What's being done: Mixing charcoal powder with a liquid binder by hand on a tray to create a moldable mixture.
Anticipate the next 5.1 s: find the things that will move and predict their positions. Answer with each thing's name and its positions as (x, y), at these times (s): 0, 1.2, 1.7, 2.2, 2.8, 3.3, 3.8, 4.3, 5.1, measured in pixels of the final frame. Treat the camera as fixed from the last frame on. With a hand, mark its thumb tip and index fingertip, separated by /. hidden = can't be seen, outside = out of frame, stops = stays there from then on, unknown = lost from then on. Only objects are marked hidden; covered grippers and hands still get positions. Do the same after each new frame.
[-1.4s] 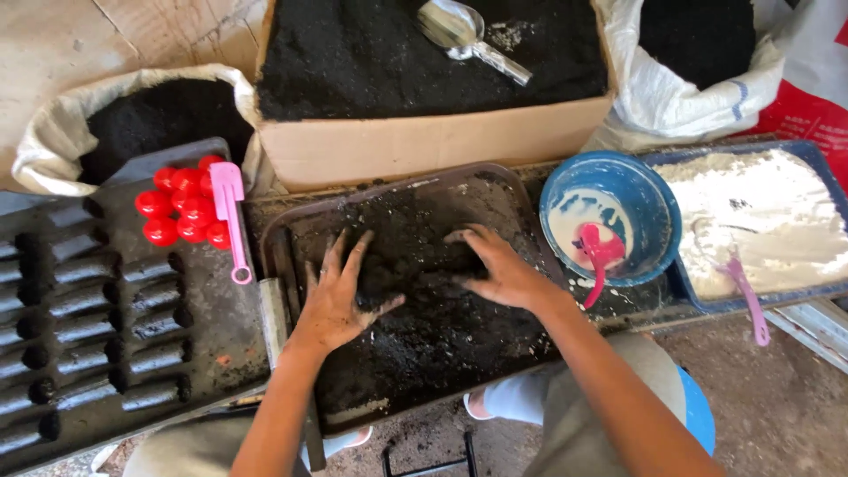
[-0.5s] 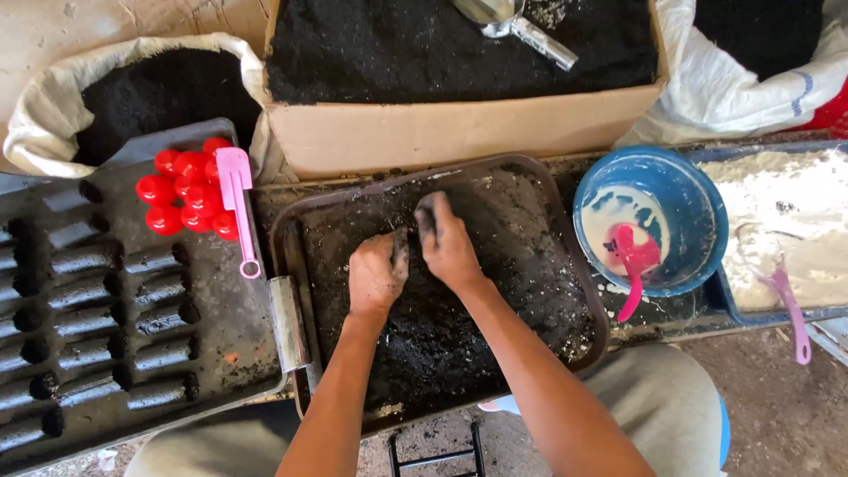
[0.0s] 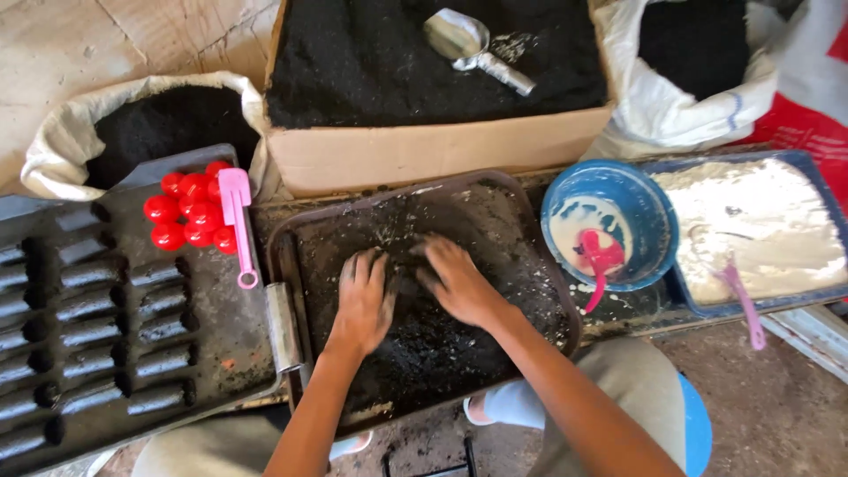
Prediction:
damp black charcoal mixture: (407, 285) (407, 286) (411, 299) (400, 291) (402, 293) (446, 299) (415, 283) (408, 281) (401, 288)
left hand: (392, 291)/(389, 260) (389, 297)/(389, 259) (399, 361)/(361, 258) (387, 318)/(384, 258) (385, 305)/(386, 263) (431, 289)/(402, 227) (406, 274)/(408, 256) (396, 257)/(395, 259) (415, 289)/(388, 243)
right hand: (419, 279)/(413, 251) (419, 280)/(427, 269) (456, 328)/(453, 243) (417, 300)/(415, 257) (428, 304)/(416, 270) (489, 308)/(486, 283) (427, 286)/(420, 260) (422, 283)/(417, 270) (423, 330)/(416, 244)

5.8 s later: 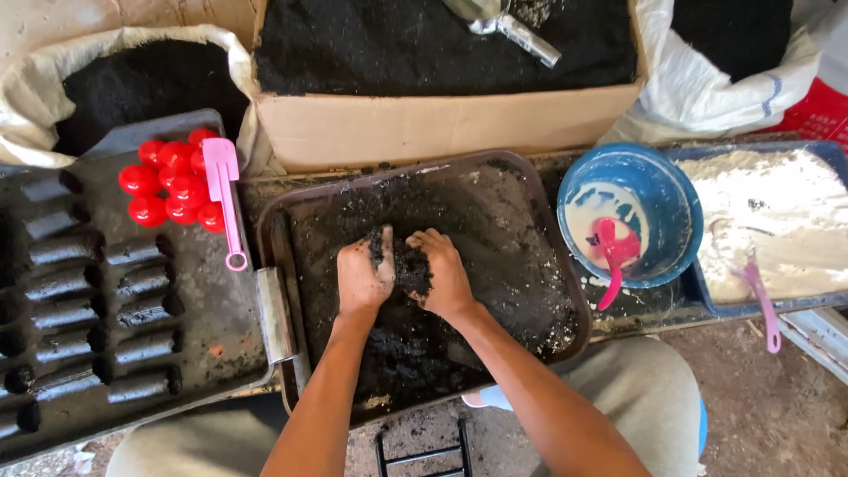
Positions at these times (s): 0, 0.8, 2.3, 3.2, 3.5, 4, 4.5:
damp black charcoal mixture: (409, 272) (399, 273) (408, 288) (404, 271) (405, 271) (406, 294) (391, 297)
left hand: (387, 233)/(385, 260) (378, 220)/(362, 199) (405, 298)/(388, 235) (392, 290)/(382, 241) (379, 283)/(381, 258) (396, 311)/(382, 231) (363, 312)/(393, 251)
right hand: (403, 281)/(406, 263) (410, 236)/(418, 194) (418, 283)/(412, 239) (429, 295)/(424, 237) (398, 276)/(417, 255) (439, 343)/(434, 254) (427, 331)/(401, 268)

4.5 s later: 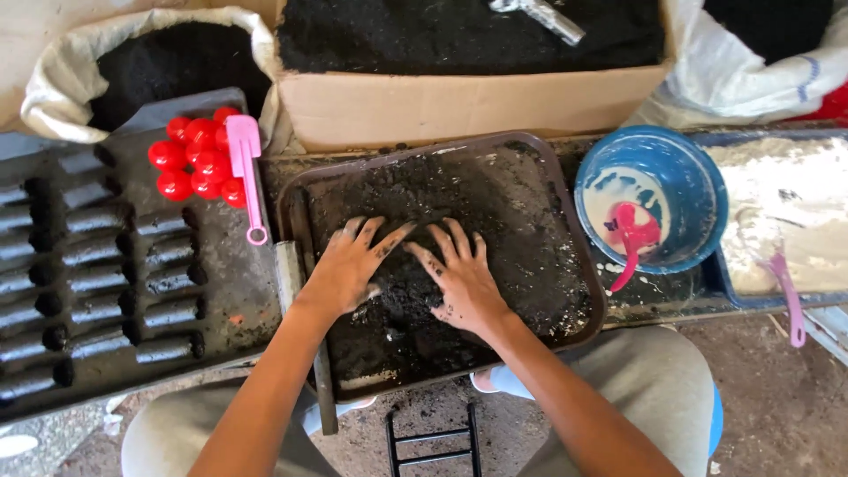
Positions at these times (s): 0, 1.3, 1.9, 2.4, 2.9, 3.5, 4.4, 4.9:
damp black charcoal mixture: (403, 274) (414, 261) (411, 262) (424, 247) (417, 263) (417, 251) stops
left hand: (375, 288)/(405, 228) (345, 326)/(349, 336) (388, 257)/(376, 248) (415, 215)/(407, 228) (385, 298)/(371, 266) (413, 224)/(398, 234) (412, 229)/(411, 222) (411, 210)/(402, 229)
right hand: (437, 309)/(413, 246) (418, 253)/(425, 217) (421, 253)/(428, 224) (426, 254)/(434, 222) (425, 255)/(433, 228) (424, 250)/(432, 226) stops

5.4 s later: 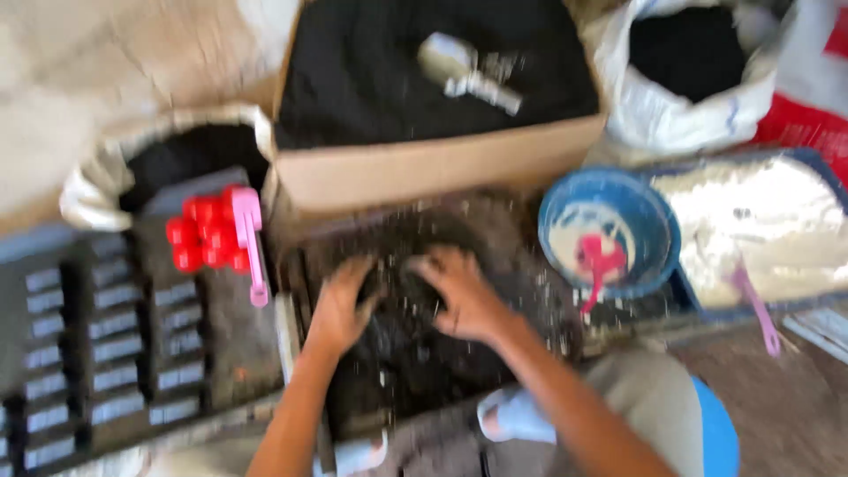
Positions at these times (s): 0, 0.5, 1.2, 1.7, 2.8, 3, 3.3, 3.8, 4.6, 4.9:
damp black charcoal mixture: (401, 294) (405, 283) (404, 288) (410, 285) (390, 276) (392, 277) (400, 304) (401, 300) (406, 284) (411, 304)
left hand: (378, 295)/(374, 258) (379, 284)/(381, 252) (383, 285)/(377, 256) (367, 268)/(365, 268) (375, 248)/(381, 257) (376, 250)/(376, 253) (395, 299)/(384, 255) (393, 338)/(377, 257) (395, 292)/(388, 286) (388, 322)/(382, 269)
right hand: (419, 324)/(415, 262) (430, 261)/(427, 245) (427, 241)/(435, 258) (464, 216)/(470, 202) (388, 255)/(389, 257) (390, 234)/(394, 228) (405, 297)/(390, 257) (421, 317)/(407, 252) (408, 269)/(406, 262) (445, 311)/(438, 268)

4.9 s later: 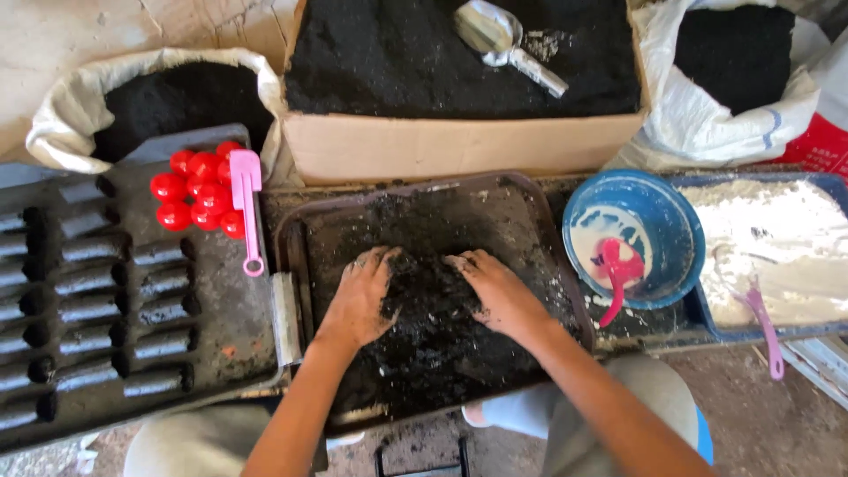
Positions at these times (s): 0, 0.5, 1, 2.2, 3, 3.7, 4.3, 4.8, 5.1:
damp black charcoal mixture: (421, 294) (420, 294) (412, 308) (410, 289) (422, 305) (435, 300) (423, 288) (414, 276) (415, 277)
left hand: (394, 311)/(393, 253) (385, 318)/(393, 254) (409, 356)/(401, 252) (385, 310)/(384, 254) (352, 393)/(388, 351) (403, 265)/(393, 265) (422, 263)/(396, 229) (412, 254)/(406, 263) (407, 252)/(403, 265)
right hand: (459, 306)/(455, 259) (445, 276)/(458, 285) (432, 350)/(417, 264) (435, 307)/(425, 261) (470, 312)/(466, 269) (476, 308)/(475, 273) (428, 272)/(428, 232) (419, 257)/(421, 259) (428, 243)/(423, 255)

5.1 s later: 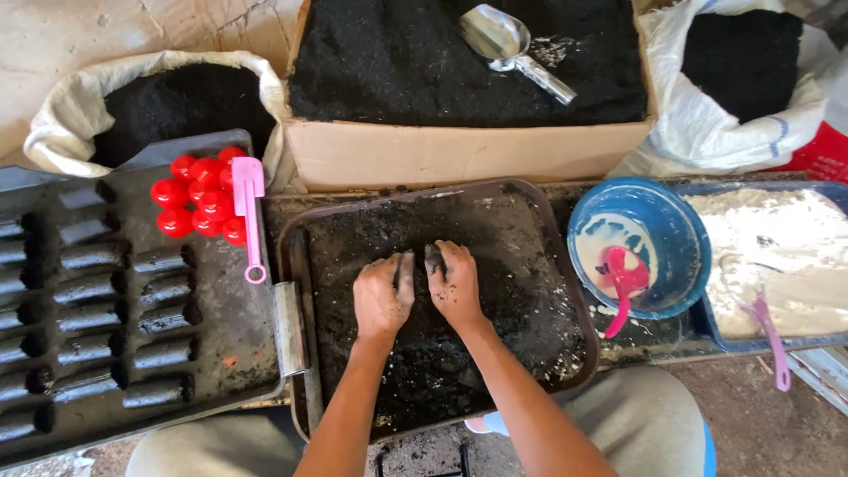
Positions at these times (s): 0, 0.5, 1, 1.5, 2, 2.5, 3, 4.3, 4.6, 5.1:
damp black charcoal mixture: (420, 285) (434, 311) (410, 258) (409, 265) (407, 266) (425, 310) (411, 290) (430, 299) (433, 295) (424, 275)
left hand: (413, 259)/(408, 272) (394, 300)/(349, 257) (420, 251)/(396, 209) (406, 251)/(401, 248) (402, 255)/(389, 242) (424, 390)/(388, 287) (409, 331)/(396, 252) (378, 333)/(406, 246) (417, 281)/(398, 239) (417, 267)/(411, 253)
right hand: (433, 250)/(428, 262) (479, 341)/(501, 266) (408, 280)/(416, 204) (411, 276)/(404, 240) (414, 276)/(409, 236) (456, 372)/(455, 270) (421, 331)/(413, 240) (471, 316)/(461, 254) (453, 290)/(465, 248) (435, 262)/(440, 261)

